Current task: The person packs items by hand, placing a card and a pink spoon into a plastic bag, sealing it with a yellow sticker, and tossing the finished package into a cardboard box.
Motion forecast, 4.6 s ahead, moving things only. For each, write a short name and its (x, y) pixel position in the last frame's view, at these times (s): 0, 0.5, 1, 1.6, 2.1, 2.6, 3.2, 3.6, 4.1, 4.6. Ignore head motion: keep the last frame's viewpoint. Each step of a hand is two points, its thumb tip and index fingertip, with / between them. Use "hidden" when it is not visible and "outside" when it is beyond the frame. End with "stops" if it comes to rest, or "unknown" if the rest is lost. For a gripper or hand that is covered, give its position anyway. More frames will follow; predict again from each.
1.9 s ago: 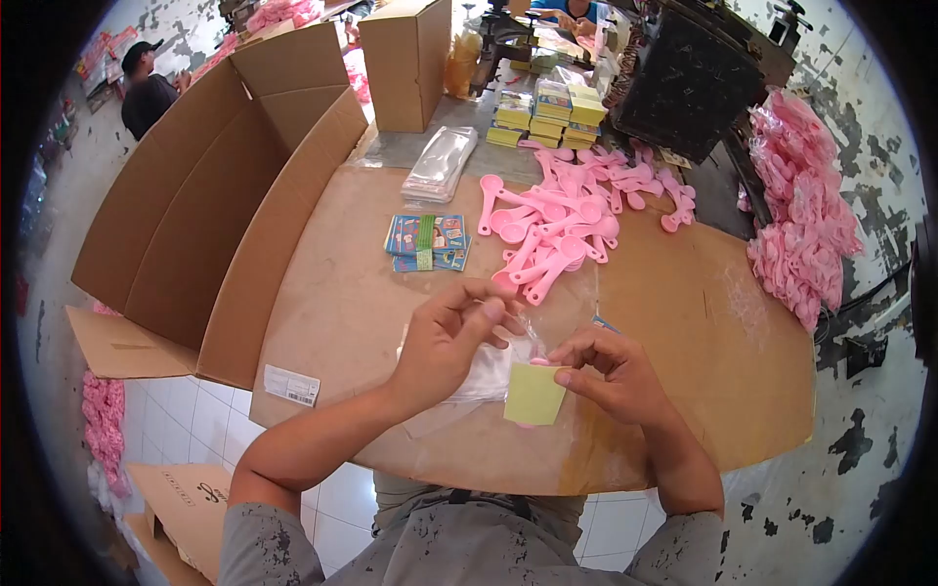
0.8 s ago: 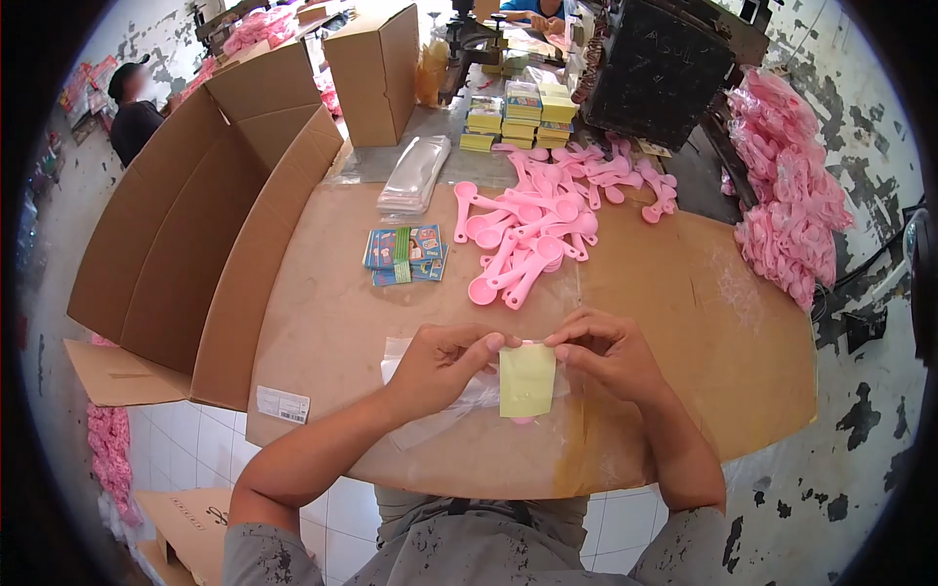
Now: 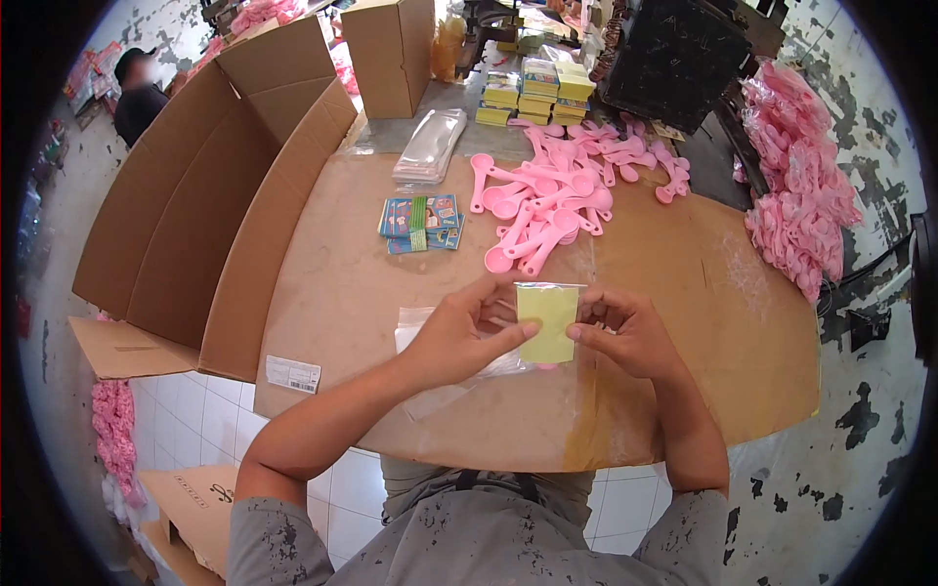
clear packet with yellow-backed card and pink spoon: (547, 324) (240, 133) hidden hidden hidden hidden hidden hidden hidden hidden
blue picture card with yellow back: hidden (605, 322) (611, 309) (581, 306) (544, 350) (513, 361) (505, 351) (511, 371) (500, 368) hidden
clear plastic bag: hidden (467, 349) (480, 345) (497, 345) (493, 369) (495, 371) (485, 363) (499, 379) (487, 372) (548, 362)
pink plastic spoon: (551, 242) (551, 242) (551, 242) (551, 242) (551, 242) (551, 242) (575, 276) (564, 301) (495, 371) (575, 346)
left hand: (527, 317)/(535, 291) (463, 240)/(462, 218) (491, 338)/(488, 314) (523, 335)/(522, 279) (532, 360)/(539, 292) (527, 342)/(534, 290) (523, 324)/(533, 301) (529, 331)/(539, 322) (525, 321)/(536, 299) (532, 374)/(560, 313)
right hand: (574, 332)/(568, 315) (617, 311)/(624, 282) (620, 321)/(627, 293) (596, 310)/(594, 283) (560, 346)/(552, 307) (559, 328)/(550, 306) (581, 276)/(587, 231) (571, 299)/(588, 248) (559, 312)/(550, 286) (605, 323)/(596, 313)

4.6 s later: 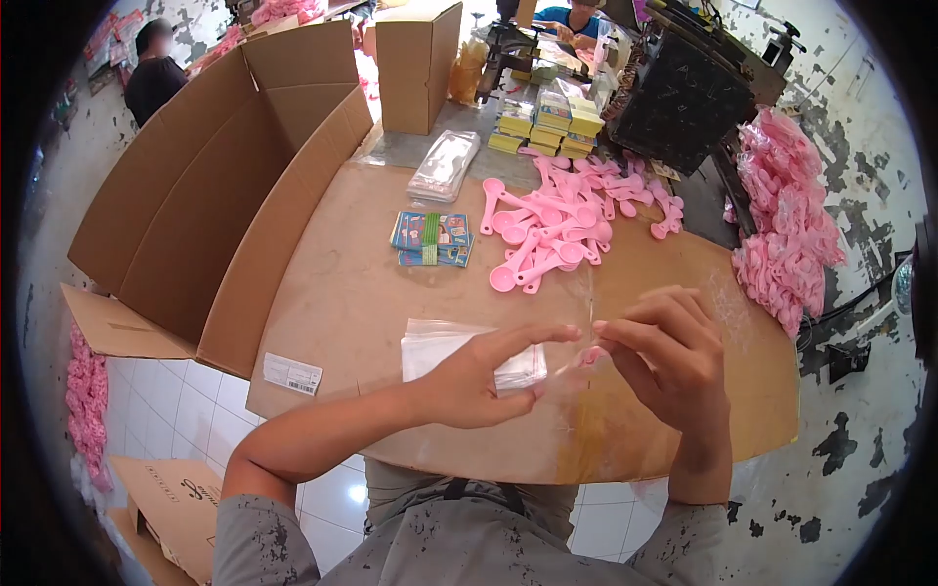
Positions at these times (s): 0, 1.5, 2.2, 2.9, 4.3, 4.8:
blue picture card with yellow back: hidden (533, 390) (538, 369) (551, 371) (255, 205) hidden
clear plastic bag: (569, 369) (534, 384) (537, 370) (551, 374) (253, 208) hidden
pink plastic spoon: (586, 359) hidden (523, 396) (542, 399) (247, 214) hidden
left hand: (542, 385)/(571, 330) (535, 353)/(551, 311) (532, 340)/(542, 326) (531, 343)/(544, 334) (412, 258)/(401, 193) (422, 279)/(440, 212)
right hand: (614, 340)/(609, 329) (745, 309)/(746, 293) (564, 350)/(557, 332) (584, 349)/(573, 341) (570, 363)/(559, 344) (570, 370)/(557, 350)

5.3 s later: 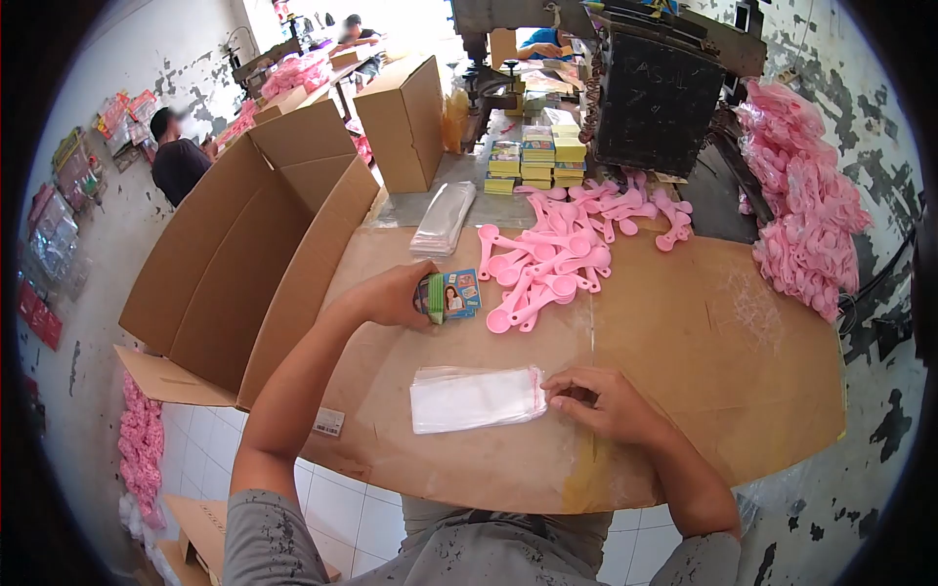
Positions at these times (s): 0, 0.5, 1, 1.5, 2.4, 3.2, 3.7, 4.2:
stack of blue picture cards: (447, 296) (579, 356) (603, 339) (602, 324) (615, 333) (609, 340) stops
green paper band: (435, 296) (563, 358) (601, 337) (602, 326) (570, 317) (554, 374) (544, 379) (539, 394)
left hand: (427, 329)/(437, 280) (543, 379)/(574, 328) (587, 365)/(589, 300) (585, 343)/(595, 306) (566, 325)/(567, 299) (534, 386)/(542, 357) (533, 383)/(546, 361) (535, 394)/(538, 379)
right hand: (559, 406)/(549, 385) (577, 375)/(581, 337) (612, 345)/(612, 315) (618, 341)/(616, 305) (629, 331)/(627, 307) (552, 382)/(555, 348) (566, 378)/(562, 351) (555, 392)/(556, 374)

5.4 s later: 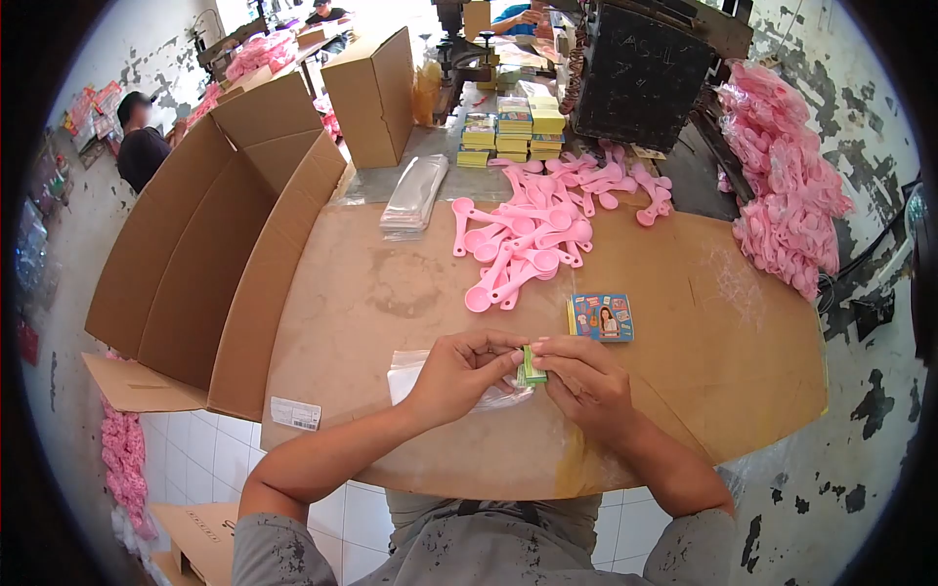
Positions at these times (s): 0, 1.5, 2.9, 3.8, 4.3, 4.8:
clear plastic bag: (471, 386) (471, 386) (471, 386) (471, 386) (471, 386) (454, 367)
left hand: (520, 357)/(527, 346) (528, 381)/(532, 365) (548, 468)/(575, 443) (524, 444)/(550, 428) (475, 366)/(475, 333) (467, 354)/(466, 342)
right hand: (545, 377)/(540, 361) (551, 369)/(556, 362) (727, 448)/(737, 435) (768, 452)/(769, 446) (620, 318)/(618, 291) (619, 301)/(620, 289)

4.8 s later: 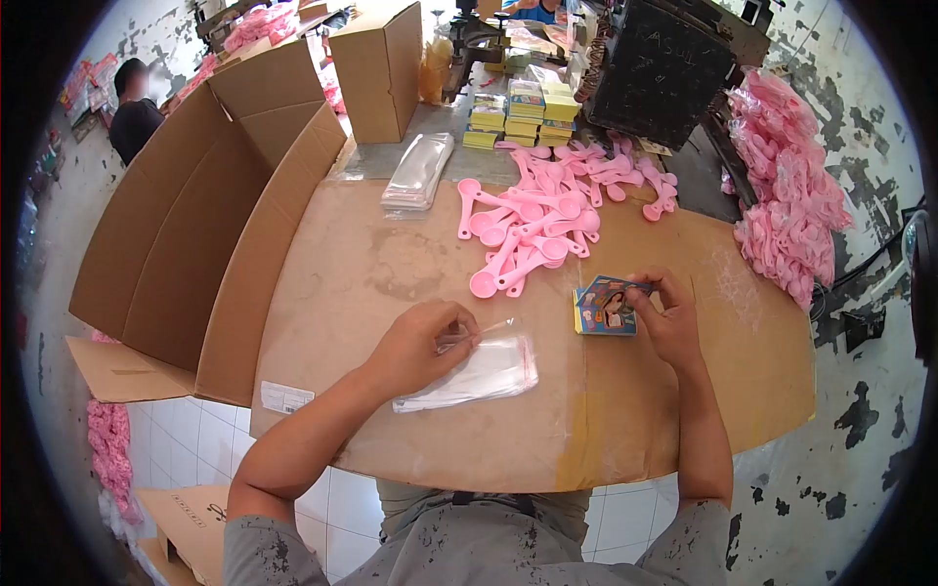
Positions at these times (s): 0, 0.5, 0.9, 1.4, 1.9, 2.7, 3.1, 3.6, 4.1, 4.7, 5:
blue picture card with yellow back: (611, 297) (551, 310) (553, 314) (533, 348) (490, 370) (491, 364) (491, 387) (451, 415) (469, 405) stops
clear plastic bag: (462, 356) (463, 366) (464, 361) (488, 373) (483, 373) (475, 377) (487, 386) (453, 404) (466, 397) (511, 400) (478, 384)
pink plastic spoon: (531, 264) (531, 264) (531, 264) (531, 264) (531, 264) (565, 296) (527, 333) (476, 390) (486, 377) (543, 395) (525, 370)
left hand: (472, 342)/(473, 330) (502, 324)/(503, 330) (492, 323)/(496, 327) (503, 358)/(508, 350) (497, 348)/(500, 341) (497, 348)/(506, 331) (502, 351)/(513, 339) (494, 333)/(503, 331) (496, 351)/(509, 324) (498, 384)/(521, 338) (510, 394)/(531, 339)
right hand: (628, 296)/(629, 283) (568, 313)/(562, 286) (575, 319)/(569, 285) (549, 337)/(552, 304) (547, 323)/(532, 293) (566, 290)/(579, 248) (542, 319)/(548, 284) (509, 370)/(498, 354) (522, 351)/(515, 334) (550, 379)/(549, 367) (521, 366)/(521, 341)

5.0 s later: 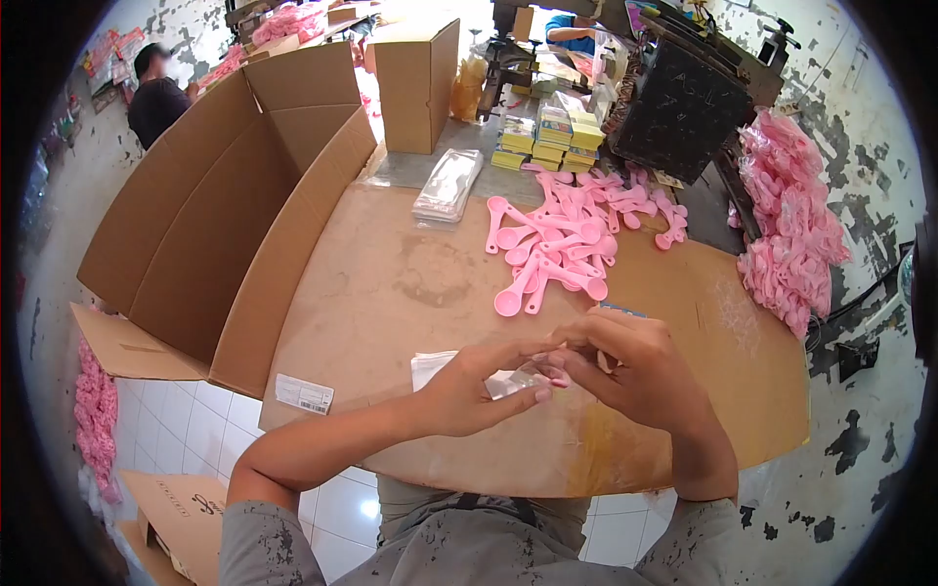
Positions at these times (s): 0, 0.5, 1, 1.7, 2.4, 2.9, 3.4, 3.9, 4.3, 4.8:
blue picture card with yellow back: (505, 407) (511, 406) (505, 411) (528, 384) (538, 377) (544, 376) (540, 365) (341, 172) hidden hidden
clear plastic bag: (531, 378) (511, 401) (514, 400) (528, 384) (538, 379) (544, 377) (540, 367) (344, 169) hidden hidden
pink plastic spoon: (554, 375) (519, 411) (491, 438) (526, 417) (535, 410) (541, 409) (541, 402) (372, 138) hidden hidden
blue picture card with yellow back: hidden hidden hidden (625, 326) (625, 326) (625, 326) (625, 326) (625, 326) (625, 328) (586, 339)
left hand: (541, 395)/(565, 345) (528, 373)/(529, 321) (526, 381)/(542, 333) (529, 349)/(541, 342) (525, 351)/(531, 340) (515, 354)/(529, 341) (518, 343)/(526, 325) (361, 212)/(372, 184) (511, 359)/(513, 337) (511, 342)/(513, 323)
right hand: (560, 367)/(562, 344) (537, 346)/(536, 319) (622, 313)/(625, 311) (685, 316)/(683, 301) (567, 351)/(561, 340) (579, 354)/(569, 346) (566, 361)/(560, 331) (632, 316)/(631, 289) (635, 329)/(636, 312) (606, 333)/(605, 316)

